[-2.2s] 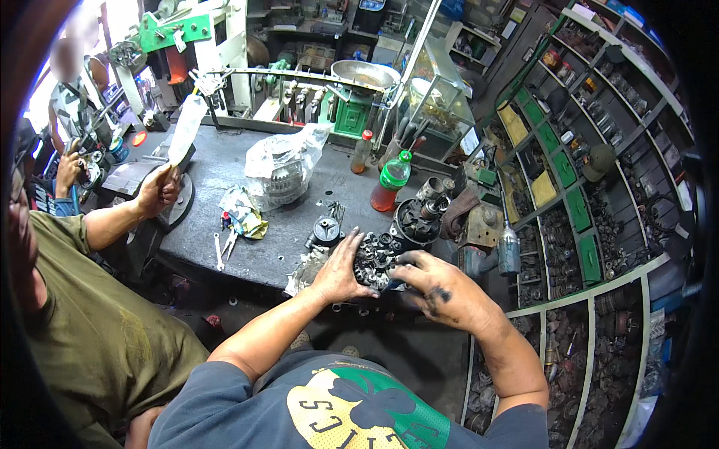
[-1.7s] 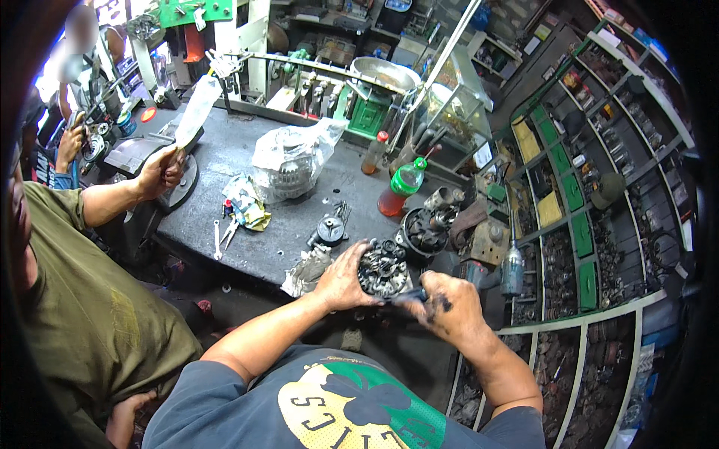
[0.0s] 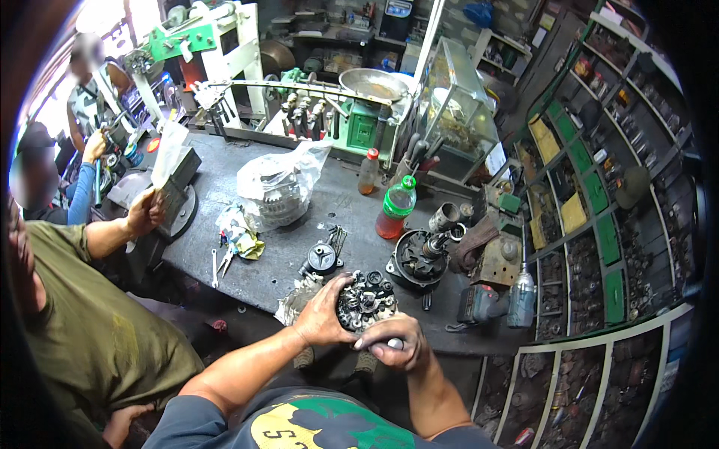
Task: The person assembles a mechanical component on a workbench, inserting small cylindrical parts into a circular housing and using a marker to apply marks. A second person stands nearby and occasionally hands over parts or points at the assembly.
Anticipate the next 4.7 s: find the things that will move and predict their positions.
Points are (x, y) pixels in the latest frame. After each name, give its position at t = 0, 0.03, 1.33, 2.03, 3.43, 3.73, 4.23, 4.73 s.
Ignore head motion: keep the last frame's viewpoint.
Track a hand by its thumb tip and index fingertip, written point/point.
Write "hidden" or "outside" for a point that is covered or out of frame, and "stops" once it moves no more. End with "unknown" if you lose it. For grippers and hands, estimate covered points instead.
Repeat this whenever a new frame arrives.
blue-handled screwdriver with silver cap: (392, 342) (396, 343) (393, 340) (379, 345) (419, 326) (383, 343) (417, 355) (417, 373)
left hand: (361, 335)/(350, 274) (363, 335)/(348, 276) (354, 333)/(357, 273) (352, 336)/(353, 277) (348, 325)/(363, 266) (336, 323)/(353, 262) (349, 285)/(352, 272) (327, 230)/(327, 217)
right hand: (378, 352)/(360, 340) (376, 346)/(367, 333) (378, 358)/(383, 344) (357, 357)/(365, 353) (394, 330)/(408, 326) (370, 352)/(383, 341) (405, 363)/(412, 349) (400, 376)/(414, 367)

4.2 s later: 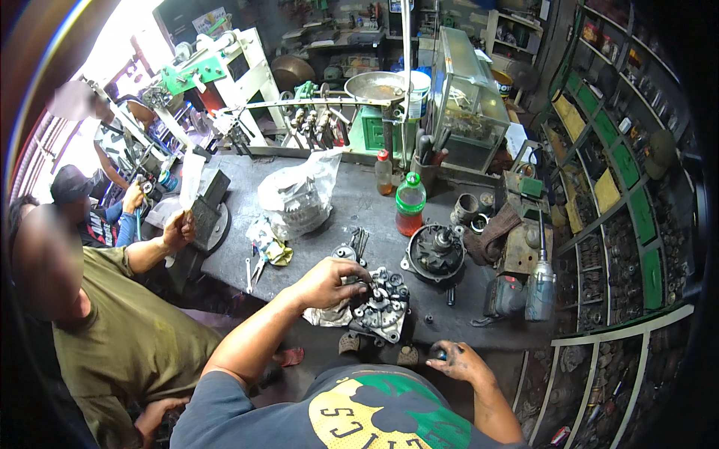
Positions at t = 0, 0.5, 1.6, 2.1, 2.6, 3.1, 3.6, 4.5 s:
blue-handled screwdriver with silver cap: (440, 355) (441, 374) (483, 343) (435, 315) (360, 278) (351, 273) (362, 267) (337, 266)
long dark bolt: hidden (355, 219) (338, 286) (362, 286) (367, 287) (369, 285) (370, 286) hidden
left hand: (362, 287)/(365, 275) (350, 236)/(350, 224) (346, 288)/(347, 278) (355, 295)/(361, 281) (360, 294)/(365, 281) (363, 293)/(366, 283) (363, 294)/(365, 285) (362, 284)/(356, 247)
right hand: (427, 363)/(437, 349) (423, 376)/(439, 368) (465, 348)/(476, 331) (402, 322)/(418, 289) (364, 256)/(362, 240) (350, 251)/(350, 242) (341, 260)/(354, 240) (335, 281)/(344, 258)

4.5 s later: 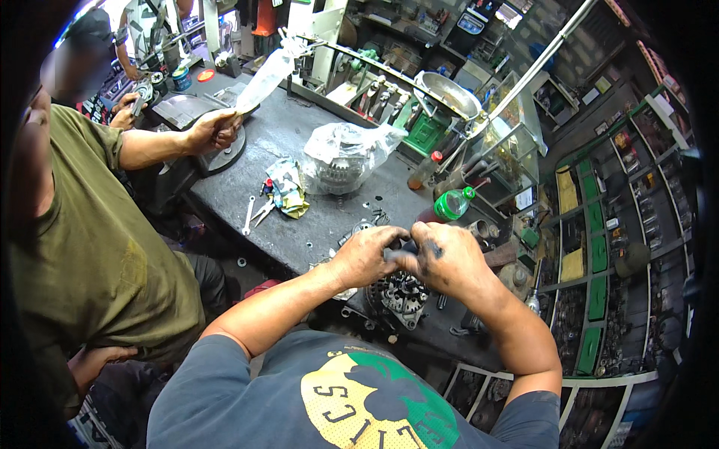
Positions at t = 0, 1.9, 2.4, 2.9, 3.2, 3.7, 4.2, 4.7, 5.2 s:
metal alternator assembly: (398, 295) (395, 293) (394, 288) (389, 284) (388, 280) (377, 275) (373, 275) (381, 276) (382, 276)
blue-handled screwdriver with silver cap: (407, 246) (402, 262) (400, 241) (412, 245) (422, 245) (435, 247) (435, 263) (440, 259) (434, 262)
left hand: (398, 268)/(405, 231) (390, 308)/(364, 268) (400, 308)/(365, 248) (355, 305)/(395, 245) (362, 290)/(375, 243) (378, 248)/(381, 239) (345, 237)/(345, 238) (359, 296)/(376, 235) (359, 301)/(384, 241)
right hand: (400, 260)/(414, 240) (394, 265)/(406, 246) (392, 251)/(409, 236) (407, 250)/(417, 229) (421, 247)/(425, 229) (428, 248)/(442, 233) (436, 262)/(448, 248) (436, 271)/(447, 246) (441, 264)/(452, 240)

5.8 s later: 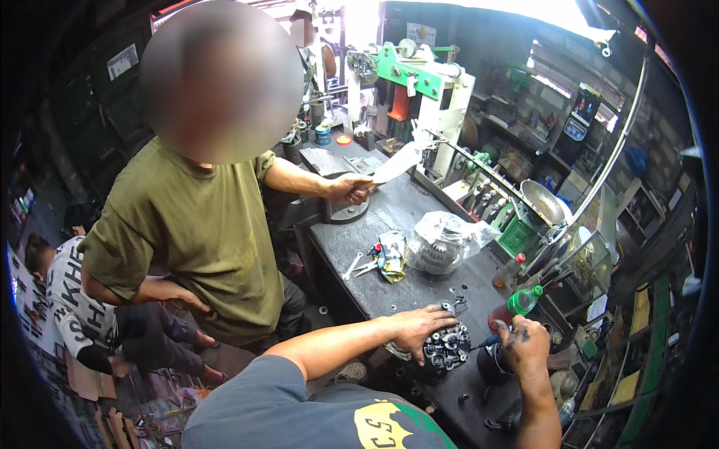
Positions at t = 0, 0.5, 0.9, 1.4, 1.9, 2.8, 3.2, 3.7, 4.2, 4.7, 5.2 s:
left hand: (417, 361)/(456, 319) (414, 364)/(455, 320) (412, 361)/(450, 320) (409, 361)/(448, 319) (409, 358)/(452, 317) (410, 363)/(449, 318) (410, 365)/(445, 318) (408, 367)/(443, 324) stops
right hand: (504, 339)/(512, 326) (491, 345)/(502, 332) (495, 335)/(508, 325) (483, 342)/(496, 332) (489, 335)/(504, 330) (490, 329)/(505, 321) (491, 331)/(508, 334) (500, 328)/(500, 323) (479, 325)/(488, 303) (480, 331)/(492, 303) (498, 343)/(497, 337)

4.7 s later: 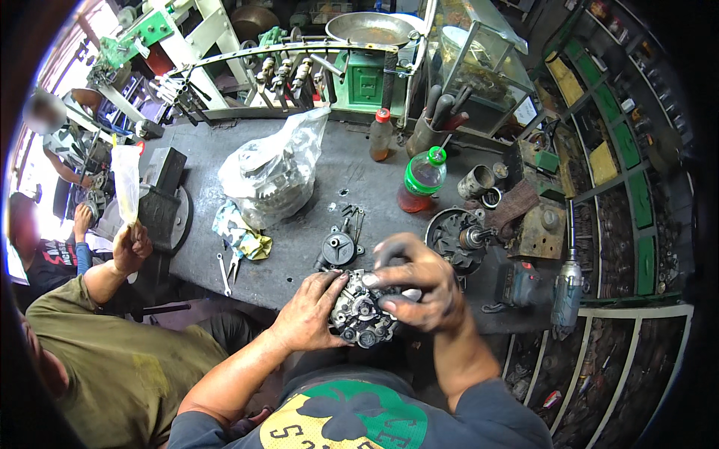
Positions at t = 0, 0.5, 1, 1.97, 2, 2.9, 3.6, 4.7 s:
blue-handled screwdriver with silver cap: (409, 294) (432, 301) (421, 303) (434, 319) (426, 322) (419, 291) (439, 283) (464, 317)
right hand: (384, 294)/(367, 257) (423, 289)/(417, 275) (399, 321)/(401, 314) (409, 307)/(413, 304) (413, 307)/(416, 303) (392, 293)/(401, 285) (414, 274)/(419, 274) (437, 326)/(440, 316)

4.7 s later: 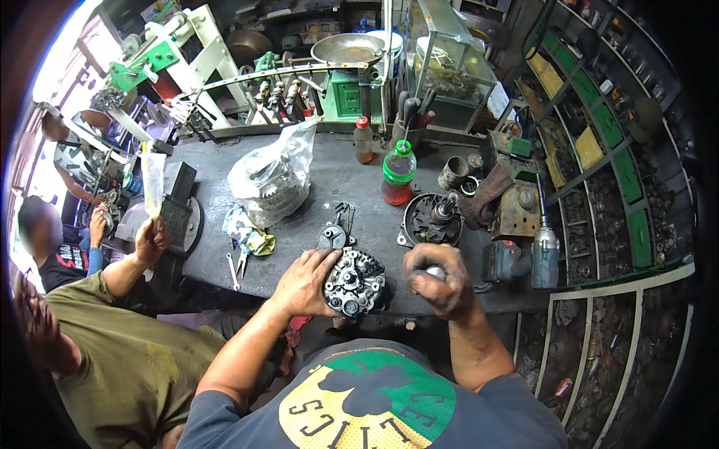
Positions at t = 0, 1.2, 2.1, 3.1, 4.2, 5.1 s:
metal alternator assembly: (354, 284) (389, 284) (372, 276) (382, 280) (376, 279) (376, 279)
blue-handled screwdriver with silver cap: (433, 274) (426, 305) (413, 259) (435, 291) (464, 344) (408, 315)
left hand: (339, 309)/(337, 249) (362, 271)/(340, 264) (346, 265)/(342, 273) (379, 311)/(353, 255) (359, 216)/(357, 214) (345, 305)/(341, 289)
right hand: (408, 281)/(413, 277) (406, 262)/(415, 274) (393, 263)/(411, 249) (419, 298)/(426, 278) (447, 346)/(459, 329) (390, 315)/(393, 307)

